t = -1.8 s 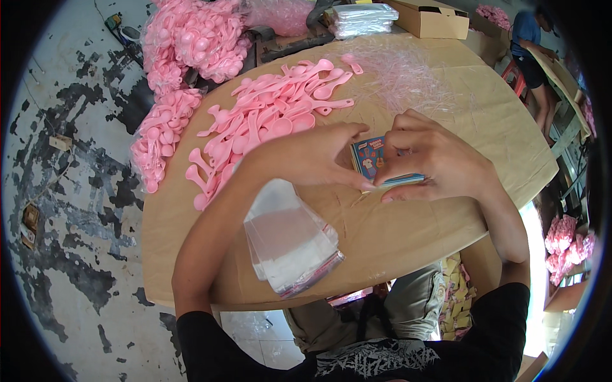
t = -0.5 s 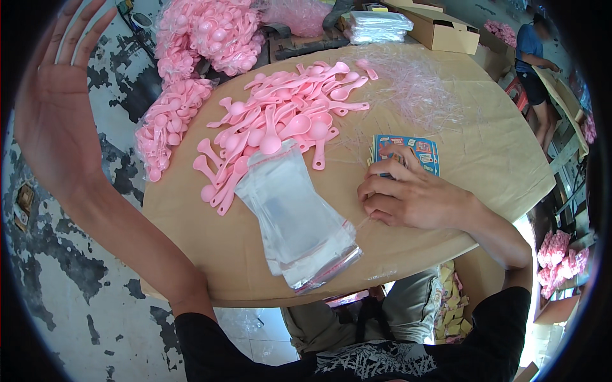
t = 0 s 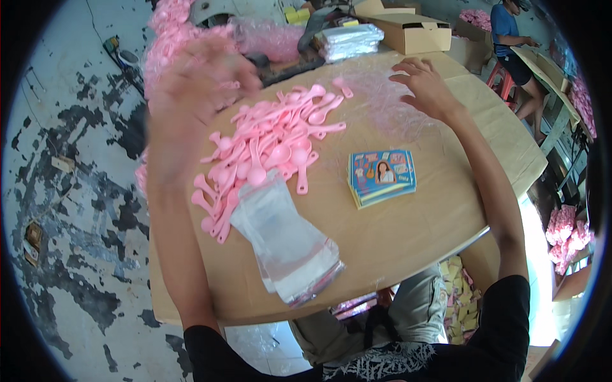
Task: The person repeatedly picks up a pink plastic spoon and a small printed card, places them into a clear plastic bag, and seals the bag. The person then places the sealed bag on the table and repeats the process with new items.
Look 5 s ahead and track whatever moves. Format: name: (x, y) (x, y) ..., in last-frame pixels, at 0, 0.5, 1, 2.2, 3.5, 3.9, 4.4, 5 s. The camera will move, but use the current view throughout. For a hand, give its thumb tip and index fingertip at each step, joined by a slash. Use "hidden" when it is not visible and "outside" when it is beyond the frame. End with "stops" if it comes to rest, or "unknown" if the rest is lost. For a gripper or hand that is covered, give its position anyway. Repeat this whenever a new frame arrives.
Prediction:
left hand: (202, 79)/(226, 50) (354, 205)/(361, 171) (358, 212)/(366, 183) stops
right hand: (395, 105)/(391, 96) (376, 128)/(371, 127) (379, 153)/(374, 156) (377, 152)/(375, 156) (378, 152)/(375, 155) (378, 154)/(375, 156) (378, 150)/(378, 153) (379, 158)/(376, 157)

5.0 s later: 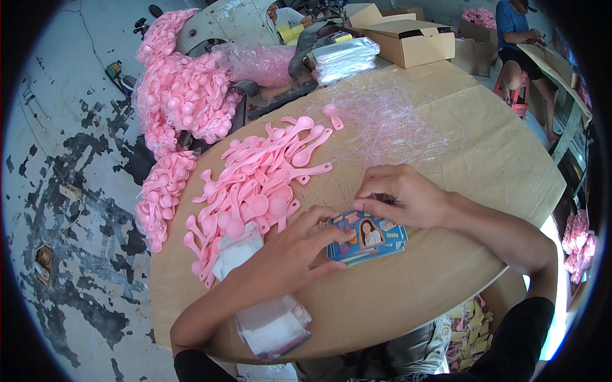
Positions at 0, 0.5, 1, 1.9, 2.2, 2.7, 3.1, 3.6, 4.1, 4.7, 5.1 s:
clear plastic bag: (268, 317) (268, 317) (255, 288) (258, 211) (261, 235) (188, 224) (207, 220) (237, 232) (237, 257) (182, 205) (197, 207)
blue printed card with yellow back: (366, 233) (349, 247) (349, 247) (349, 247) (364, 224) (303, 168) (277, 199) (265, 226) (221, 255) (167, 218) (175, 218)
left hand: (339, 269)/(343, 238) (267, 244)/(270, 225) (256, 260)/(249, 255) (266, 208)/(300, 188) (240, 195)/(259, 172) (237, 200)/(257, 186) (233, 197)/(245, 179) (248, 211)/(265, 200) (253, 242)/(241, 189) (189, 195)/(184, 176) (205, 198)/(194, 179)
right hand: (363, 206)/(361, 203) (326, 222)/(313, 209) (273, 275)/(289, 260) (303, 216)/(313, 213) (370, 226)/(373, 200) (323, 170)/(317, 165) (302, 201)/(300, 197) (290, 223)/(289, 225) (263, 235)/(266, 223) (298, 123)/(298, 122) (305, 126)/(302, 122)

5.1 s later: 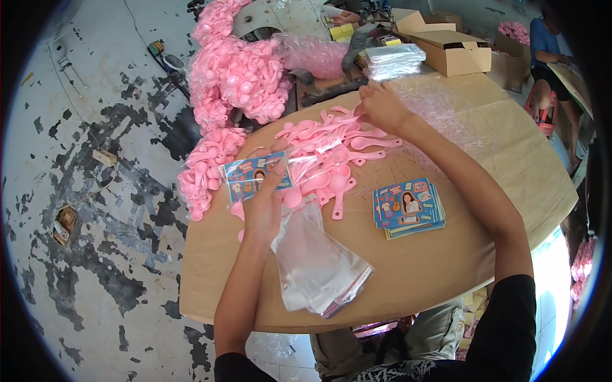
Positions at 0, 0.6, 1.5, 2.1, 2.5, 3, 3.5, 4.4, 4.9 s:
clear plastic bag: (282, 169) (277, 162) (340, 144) (370, 174) (360, 179) (358, 190) (350, 180) (357, 180) (372, 194)
blue printed card with yellow back: (256, 177) (251, 174) (335, 159) (382, 200) (366, 209) (365, 218) (362, 204) (362, 206) (375, 204)
pink plastic spoon: (360, 115) (357, 120) (342, 144) (366, 171) (358, 178) (355, 192) (354, 175) (357, 166) (364, 165)
left hand: (281, 165)/(270, 147) (266, 158)/(262, 143) (347, 171)/(324, 133) (329, 141)/(347, 131) (320, 146)/(346, 134) (338, 161)/(354, 146) (329, 146)/(340, 130) (337, 149)/(355, 142) (342, 160)/(356, 152)
right hand: (363, 118)/(361, 114) (353, 115)/(351, 118) (348, 73)/(349, 76) (356, 130)/(353, 126) (342, 138)/(337, 125) (359, 95)/(364, 95) (419, 74)/(403, 70) (371, 161)/(360, 155) (389, 163)/(369, 151)

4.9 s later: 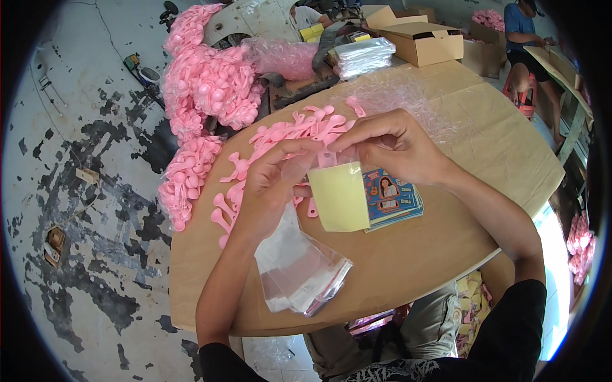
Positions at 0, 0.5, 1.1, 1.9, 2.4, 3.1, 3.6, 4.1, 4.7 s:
clear plastic bag: (338, 187) (337, 196) (336, 187) (538, 264) hidden hidden hidden hidden hidden
blue printed card with yellow back: (339, 197) (338, 205) (338, 195) (537, 270) hidden hidden hidden hidden hidden
clear plastic bag: (299, 263) (299, 263) (299, 263) (299, 263) (299, 263) (293, 258) (301, 190) (290, 169) (287, 186)
left hand: (304, 157)/(318, 147) (300, 171)/(319, 169) (325, 183)/(309, 167) (284, 308)/(271, 270) (291, 312)/(275, 268) (288, 314)/(270, 266) (288, 311)/(272, 263) (282, 158)/(300, 140) (281, 171)/(293, 159)
right hand: (352, 154)/(330, 145) (368, 164)/(349, 166) (371, 139)/(355, 134) (546, 241)/(545, 223) (529, 225)/(529, 216) (307, 245)/(321, 239) (316, 180)/(311, 181) (333, 201)/(330, 201) (378, 185)/(373, 167)

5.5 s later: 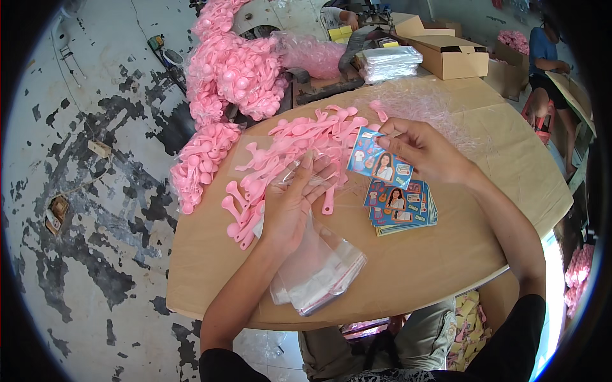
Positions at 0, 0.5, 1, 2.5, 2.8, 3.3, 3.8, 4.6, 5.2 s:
clear plastic bag: (298, 167) (312, 171) (333, 174) (300, 178) (300, 179) (299, 176) (299, 173) (282, 170) (279, 154)
blue printed card with yellow back: (381, 159) (352, 183) (328, 181) (273, 178) (274, 180) (273, 180) (272, 178) (260, 174) (251, 167)
pink plastic spoon: hidden hidden hidden hidden hidden hidden hidden (341, 112) (327, 130)
left hand: (307, 160)/(317, 151) (316, 164)/(322, 153) (335, 187)/(337, 174) (307, 170)/(295, 145) (312, 175)/(299, 148) (317, 175)/(297, 146) (312, 172)/(296, 146) (293, 160)/(281, 140) (272, 153)/(265, 136)
right hand: (381, 146)/(377, 149) (365, 176)/(359, 173) (358, 182)/(346, 179) unknown

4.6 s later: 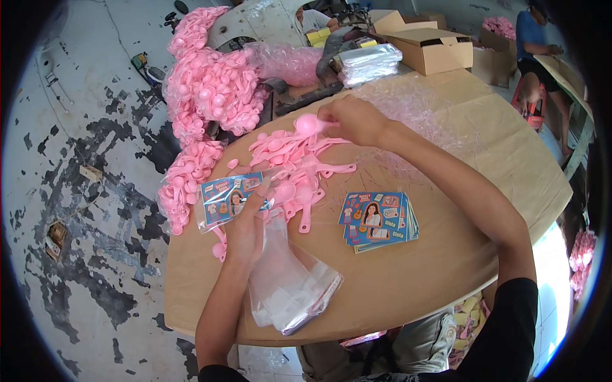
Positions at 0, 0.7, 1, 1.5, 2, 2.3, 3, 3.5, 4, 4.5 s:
clear plastic bag: (253, 194) (248, 180) (243, 176) (339, 122) (320, 177) (323, 173) (312, 189) (302, 153) (315, 164) (340, 173)
blue printed card with yellow back: (233, 199) (224, 193) (231, 199) (343, 151) (332, 211) (336, 205) (311, 220) (316, 190) (319, 184) (342, 200)
pink plastic spoon: (316, 125) (295, 149) (256, 166) (335, 128) (324, 157) (328, 159) (322, 177) (307, 140) (329, 146) (349, 155)
left hand: (262, 184)/(250, 164) (240, 179)/(235, 161) (230, 183)/(237, 162) (268, 178)/(258, 150) (342, 188)/(354, 165) (282, 130)/(304, 118) (301, 151)/(316, 135) (275, 118)/(290, 100) (289, 115)/(300, 97) (325, 134)/(339, 124)
right hand: (326, 138)/(329, 127) (304, 138)/(306, 143) (263, 165)/(264, 166) (331, 82)/(330, 87) (298, 110)/(299, 117) (305, 106)/(299, 97) (307, 125)/(303, 112) outside/(408, 1) (347, 135)/(326, 122) (357, 155)/(347, 149)

